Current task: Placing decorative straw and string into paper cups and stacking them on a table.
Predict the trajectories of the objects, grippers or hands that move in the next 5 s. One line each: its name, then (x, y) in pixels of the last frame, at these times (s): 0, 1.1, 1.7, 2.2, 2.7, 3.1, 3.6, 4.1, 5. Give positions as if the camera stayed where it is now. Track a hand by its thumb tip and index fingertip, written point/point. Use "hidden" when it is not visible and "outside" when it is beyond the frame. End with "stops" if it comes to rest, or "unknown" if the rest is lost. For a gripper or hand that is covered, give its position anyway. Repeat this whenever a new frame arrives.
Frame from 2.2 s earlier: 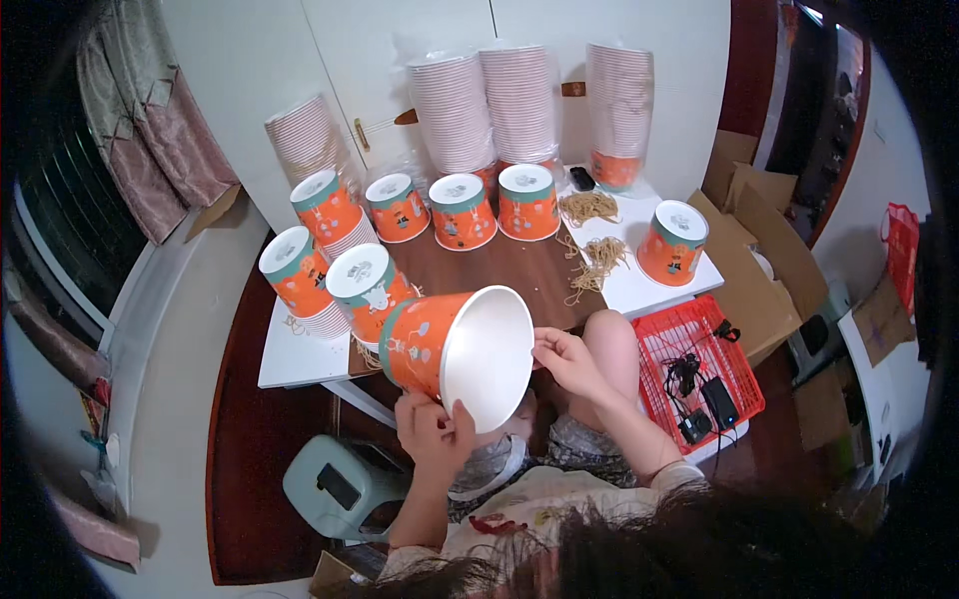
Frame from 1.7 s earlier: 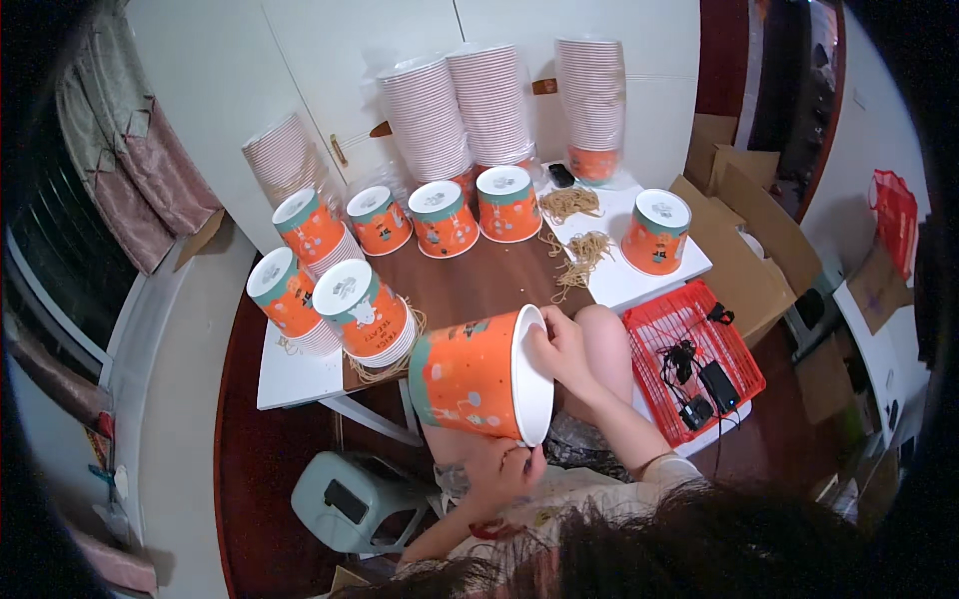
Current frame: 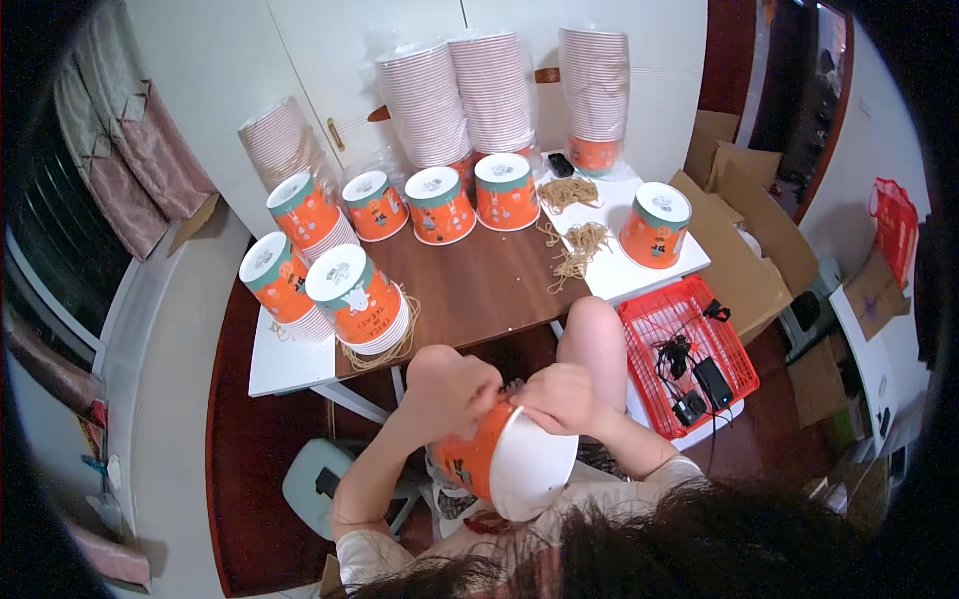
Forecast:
orange paper cup: (506, 455) (527, 398) (523, 407) stops
tangled bundle of twine: (577, 250) (585, 245) (525, 252) (509, 268) (513, 267) (556, 248) stops
single piece of twine: hidden hidden hidden hidden hidden (406, 177) (467, 290) (473, 343) (538, 395)
left hand: (485, 404)/(481, 395) (477, 403)/(477, 379) (480, 414)/(477, 395) (451, 348)/(448, 336) (455, 259)/(449, 259) (366, 149)/(369, 150) (459, 269)/(462, 269) (517, 423)/(511, 419) (475, 440)/(475, 436)
right hand: (522, 406)/(520, 400) (555, 273)/(564, 268) (468, 99)/(467, 103) (535, 169)/(536, 162) (544, 257)/(544, 257) (608, 230)/(609, 226) (486, 275)/(477, 266) (519, 415)/(510, 412) (508, 434)/(505, 430)

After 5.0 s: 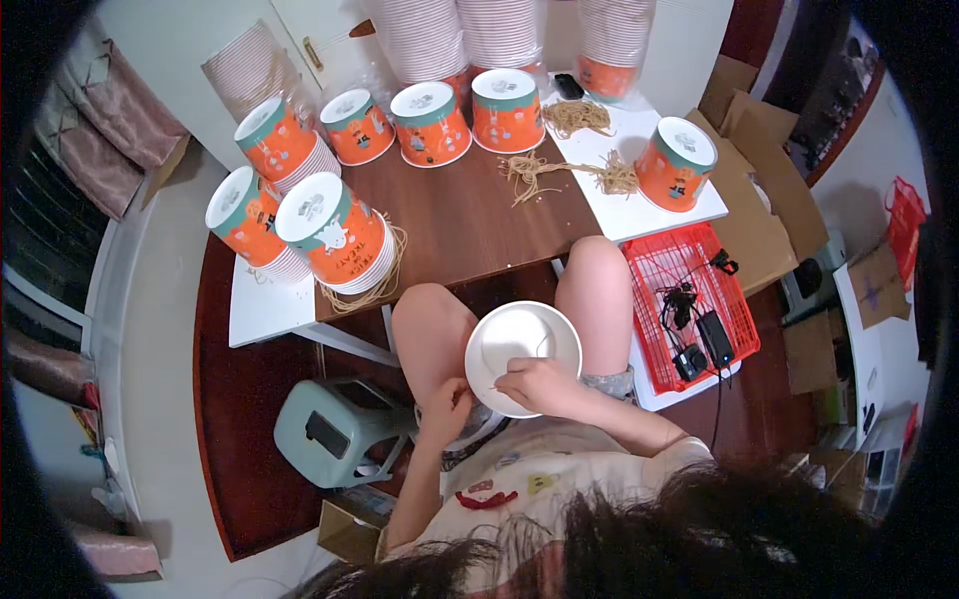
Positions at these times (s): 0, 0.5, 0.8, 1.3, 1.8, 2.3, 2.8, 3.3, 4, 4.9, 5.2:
single piece of twine: (539, 346) (539, 348) (539, 347) (538, 345) (493, 386) (493, 382) (489, 397) (485, 390) (485, 396) (483, 390) (484, 387)
left hand: (469, 391)/(469, 385) (474, 398)/(475, 391) (477, 401)/(476, 393) (462, 403)/(462, 402) (476, 382)/(480, 378) (489, 386)/(491, 386) (475, 388)/(474, 388) (483, 392)/(473, 387) (489, 406)/(481, 399) (475, 392)/(476, 383) (477, 391)/(477, 384)
right hand: (506, 390)/(502, 385) (497, 394)/(499, 392) (495, 394)/(501, 392) (502, 397)/(495, 382) (511, 385)/(499, 374) (505, 389)/(500, 385) (510, 423)/(510, 417) (489, 397)/(491, 390) stops

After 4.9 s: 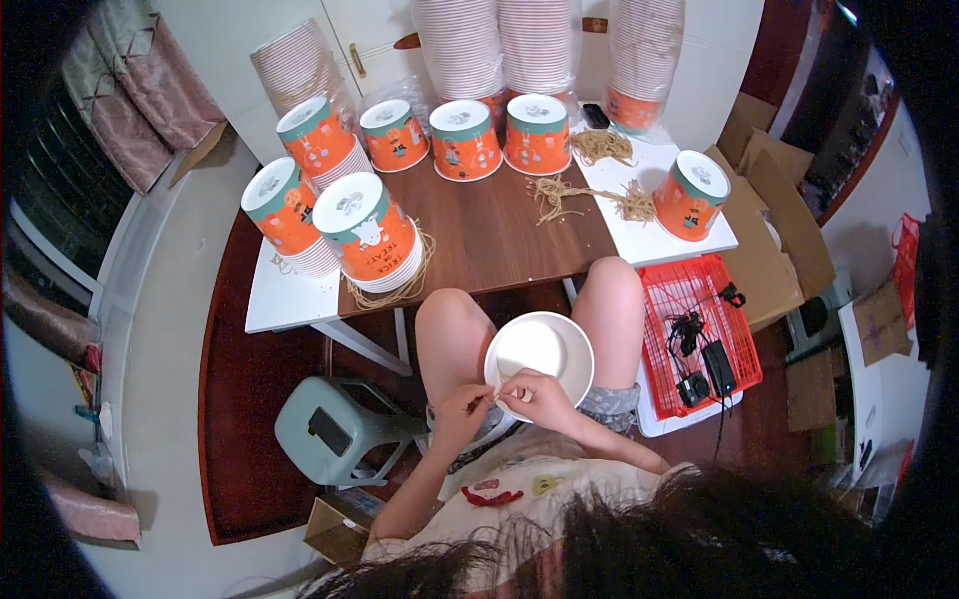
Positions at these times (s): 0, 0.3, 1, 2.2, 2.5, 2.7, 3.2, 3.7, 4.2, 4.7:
left hand: (489, 396)/(490, 387) (490, 395)/(492, 388) (495, 400)/(495, 393) (491, 396)/(497, 400) (491, 395)/(499, 398) (486, 394)/(496, 395) (498, 407)/(497, 400) (484, 399)/(486, 390) (466, 390)/(469, 382) (473, 399)/(472, 397)

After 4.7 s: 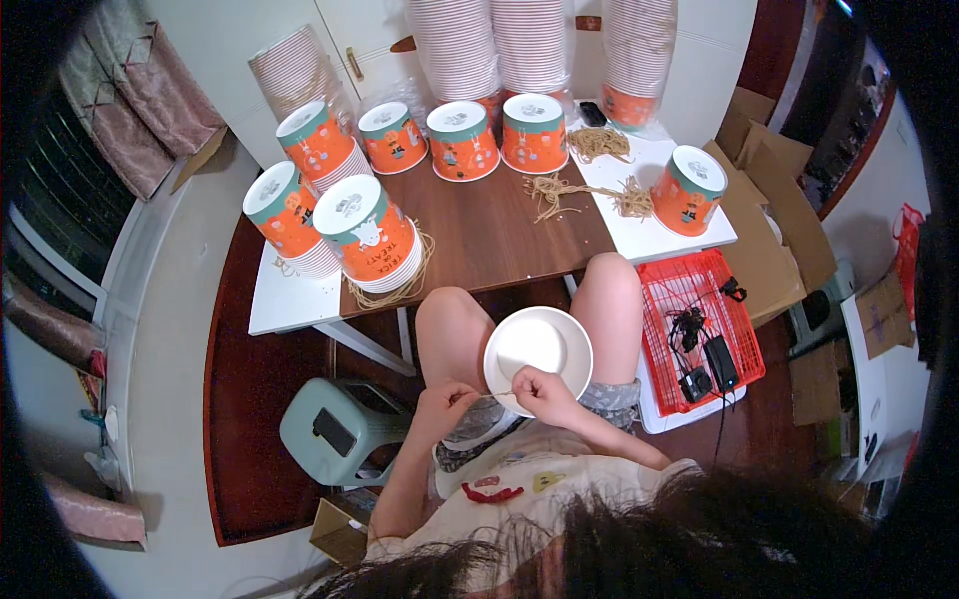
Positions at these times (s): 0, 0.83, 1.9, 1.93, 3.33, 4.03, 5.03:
orange paper cup: (538, 359) (538, 359) (538, 359) (538, 359) (537, 365) (533, 384) (533, 365)
single piece of twine: (496, 394) (501, 398) (520, 428) (520, 427) (497, 407) (593, 365) (530, 420)
left hand: (473, 397)/(472, 394) (474, 400)/(472, 398) (497, 443)/(500, 447) (496, 438)/(498, 442) (521, 414)/(521, 418) (578, 343)/(579, 338) (526, 433)/(524, 431)
right hand: (519, 392)/(518, 392) (522, 404)/(521, 399) (515, 485)/(502, 481) (515, 484)/(502, 481) (651, 456)/(636, 464) (632, 389)/(620, 381) (557, 404)/(544, 401)

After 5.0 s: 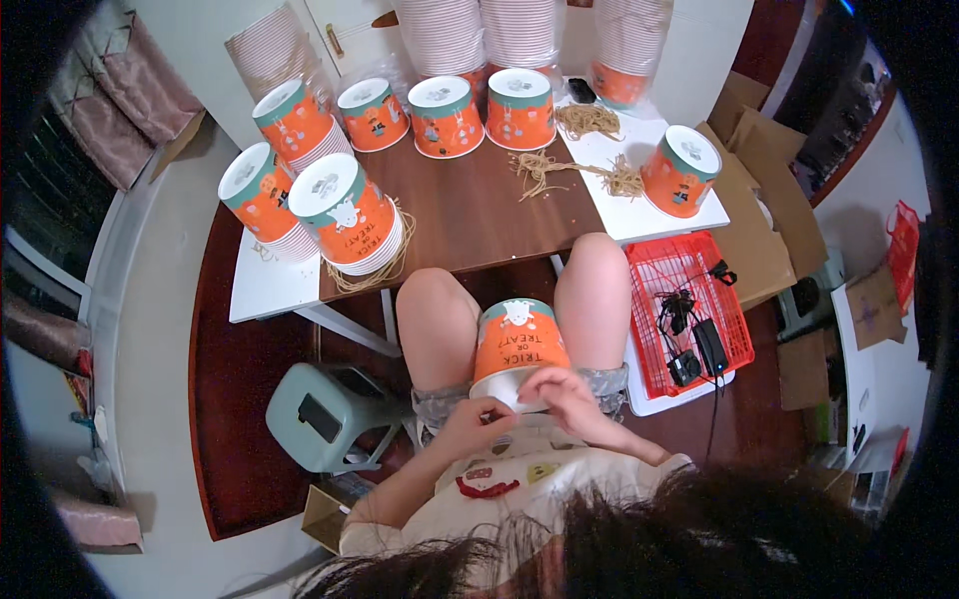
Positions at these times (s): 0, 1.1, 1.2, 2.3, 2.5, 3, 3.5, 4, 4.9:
single piece of twine: (517, 407) (487, 411) (485, 411) (475, 394) (475, 394) (481, 391) (460, 365) (492, 346) (496, 351)
left hand: (514, 420)/(512, 418) (482, 420)/(478, 414) (480, 418)/(477, 413) (465, 397)/(463, 389) (466, 396)/(465, 388) (470, 388)/(468, 384) (427, 364)/(434, 361) (478, 341)/(482, 335) (487, 354)/(489, 356)
right hand: (545, 391)/(531, 388) (490, 410)/(489, 405) (489, 406)/(489, 402) (482, 395)/(485, 392) (480, 397)/(481, 392) (491, 404)/(494, 378) (498, 393)/(498, 366) (493, 342)/(489, 342) (505, 352)/(501, 341)

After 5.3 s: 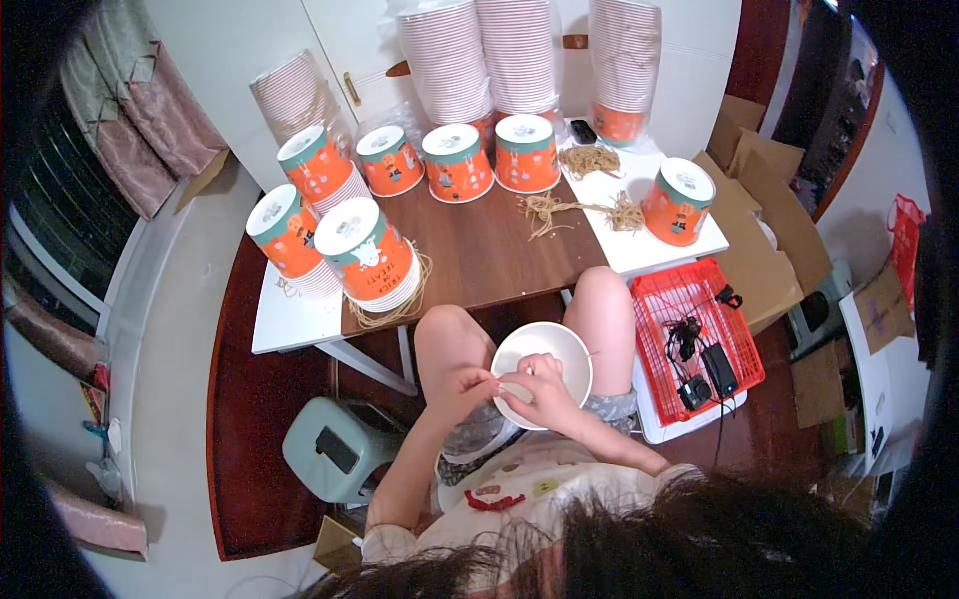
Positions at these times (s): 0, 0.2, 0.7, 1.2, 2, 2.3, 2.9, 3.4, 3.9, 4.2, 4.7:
single piece of twine: (505, 382) (505, 383) (523, 374) (553, 368) (548, 371) (549, 371) (548, 371) (551, 371) (559, 368) stops
left hand: (494, 384)/(497, 387) (494, 384)/(493, 387) (489, 387)/(487, 385) (490, 384)/(485, 378) (484, 392)/(482, 385) (488, 392)/(487, 387) (491, 393)/(489, 391) (489, 397)/(482, 395) stops
right hand: (508, 398)/(508, 388) (512, 392)/(512, 387) (493, 429)/(493, 423) (499, 393)/(499, 385) (502, 391)/(503, 388) (502, 391)/(503, 387) (502, 393)/(503, 389) (505, 397)/(505, 390) (509, 402)/(507, 389) (505, 407)/(504, 394) (506, 398)/(511, 392)

